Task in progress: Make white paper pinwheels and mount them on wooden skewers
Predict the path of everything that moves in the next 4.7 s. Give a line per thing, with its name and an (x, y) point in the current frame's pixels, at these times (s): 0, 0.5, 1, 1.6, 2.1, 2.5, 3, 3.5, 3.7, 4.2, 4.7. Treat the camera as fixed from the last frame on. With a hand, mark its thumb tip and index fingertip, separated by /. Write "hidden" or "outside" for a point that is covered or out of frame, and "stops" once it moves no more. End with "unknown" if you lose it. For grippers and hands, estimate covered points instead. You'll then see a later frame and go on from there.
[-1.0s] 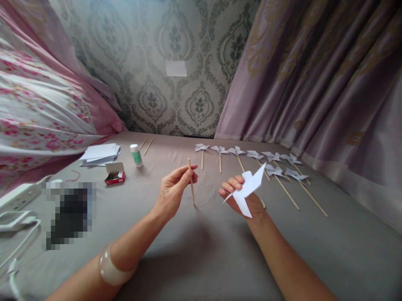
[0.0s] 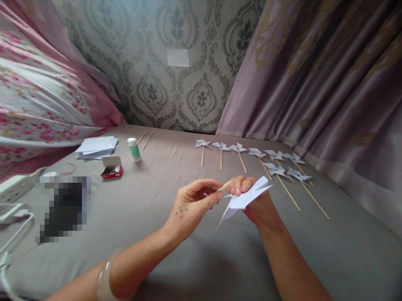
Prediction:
white paper pinwheel: (244, 198) (245, 199) (243, 198) (241, 197) (240, 197) (240, 197) (228, 190) (219, 179) (209, 176) (192, 166) (182, 163)
wooden skewer: (217, 191) (222, 193) (226, 194) (226, 195) (226, 195) (226, 195) (220, 190) (200, 194) (195, 196) (184, 200) (183, 200)
left hand: (227, 195)/(223, 189) (226, 193)/(228, 191) (227, 196)/(232, 193) (225, 198)/(233, 196) (225, 198)/(232, 196) (224, 198)/(232, 196) (219, 192)/(224, 190) (215, 202)/(216, 184) (207, 188)/(210, 175) (193, 170)/(190, 167) (187, 169)/(181, 166)
right hand: (242, 198)/(243, 194) (243, 199)/(243, 194) (240, 198)/(242, 194) (236, 201)/(239, 194) (235, 201)/(239, 194) (235, 200)/(238, 194) (227, 192)/(229, 184) (218, 180)/(217, 175) (211, 173)/(208, 172) (189, 165)/(190, 160) (176, 164)/(182, 160)

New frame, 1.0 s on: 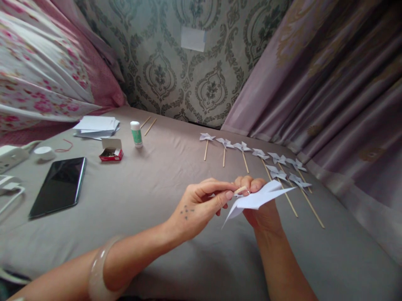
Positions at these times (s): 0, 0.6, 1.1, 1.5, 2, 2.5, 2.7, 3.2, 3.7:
white paper pinwheel: (255, 199) (251, 198) (251, 198) (250, 197) (236, 188) (227, 176) (217, 171) (202, 158) (192, 153)
wooden skewer: (235, 193) (235, 193) (235, 194) (235, 193) (228, 187) (206, 189) (201, 191) (190, 194) (188, 193)
left hand: (237, 195)/(242, 192) (234, 196)/(242, 195) (233, 197)/(241, 195) (233, 196)/(241, 195) (227, 190)/(232, 189) (222, 200)/(224, 181) (217, 184)/(218, 170) (204, 162)/(199, 159) (196, 161)/(188, 158)
right hand: (253, 200)/(253, 195) (246, 202)/(249, 194) (245, 201)/(249, 194) (245, 200)/(248, 194) (235, 190)/(237, 183) (226, 177)/(224, 172) (220, 169)/(216, 167) (201, 156)/(200, 152) (187, 154)/(192, 150)

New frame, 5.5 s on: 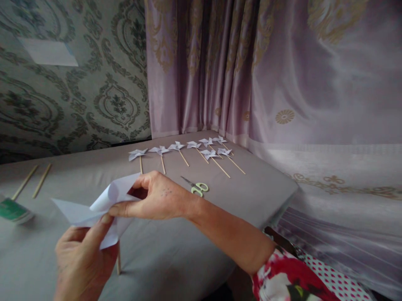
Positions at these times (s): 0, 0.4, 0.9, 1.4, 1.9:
white paper pinwheel: (107, 212) (109, 210) (109, 211) (98, 220) (96, 221)
wooden skewer: (114, 259) (102, 281) outside hidden hidden
right hand: (90, 225)/(107, 208) (95, 223)/(105, 211) (96, 222)/(98, 215) (81, 235)/(90, 221) (77, 236)/(80, 225)

